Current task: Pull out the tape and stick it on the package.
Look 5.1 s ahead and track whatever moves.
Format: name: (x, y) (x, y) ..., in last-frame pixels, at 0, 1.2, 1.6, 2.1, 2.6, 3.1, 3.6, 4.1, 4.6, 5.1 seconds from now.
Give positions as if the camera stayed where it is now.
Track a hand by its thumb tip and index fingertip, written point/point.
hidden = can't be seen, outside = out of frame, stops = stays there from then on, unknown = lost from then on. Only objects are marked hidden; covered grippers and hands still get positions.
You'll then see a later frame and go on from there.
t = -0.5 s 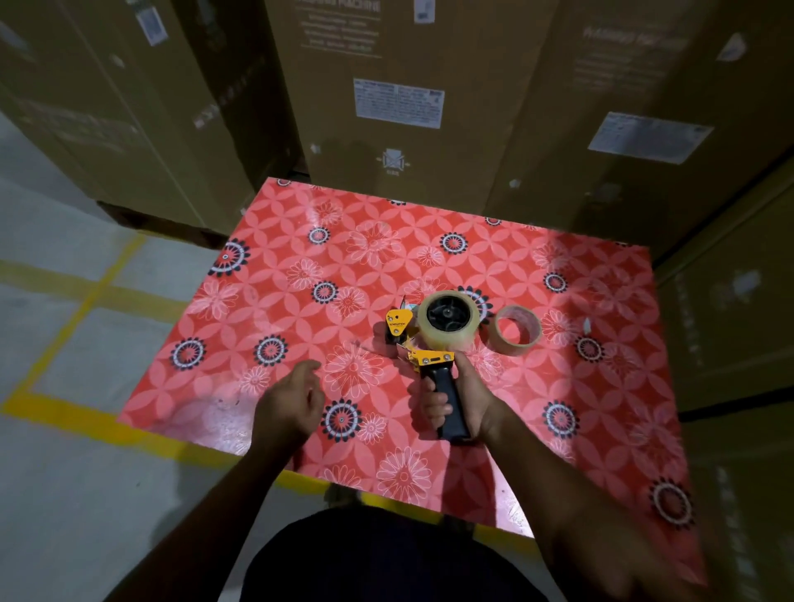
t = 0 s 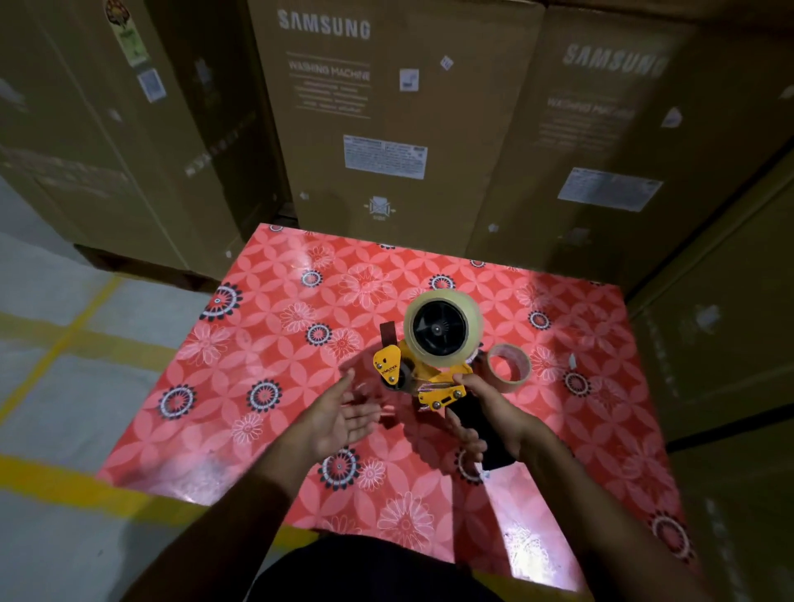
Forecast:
yellow and black tape dispenser with clear tape roll: (437, 362) (347, 362) (335, 364) (335, 368) (357, 372) (401, 381) (423, 386) (442, 396) (447, 400) (394, 430)
left hand: (357, 374)/(365, 398) (232, 365)/(230, 361) (225, 366)/(209, 378) (256, 391)/(245, 358) (267, 395)/(260, 363) (298, 405)/(290, 370) (352, 426)/(342, 385) (379, 436)/(365, 395) (401, 452)/(384, 403) (346, 462)/(319, 378)
right hand: (450, 378)/(458, 424) (357, 372)/(364, 390) (344, 369)/(348, 387) (340, 373)/(352, 397) (366, 383)/(384, 418) (412, 388)/(432, 427) (442, 396)/(448, 429) (466, 407)/(484, 447) (473, 407)/(492, 436) (425, 455)/(440, 397)

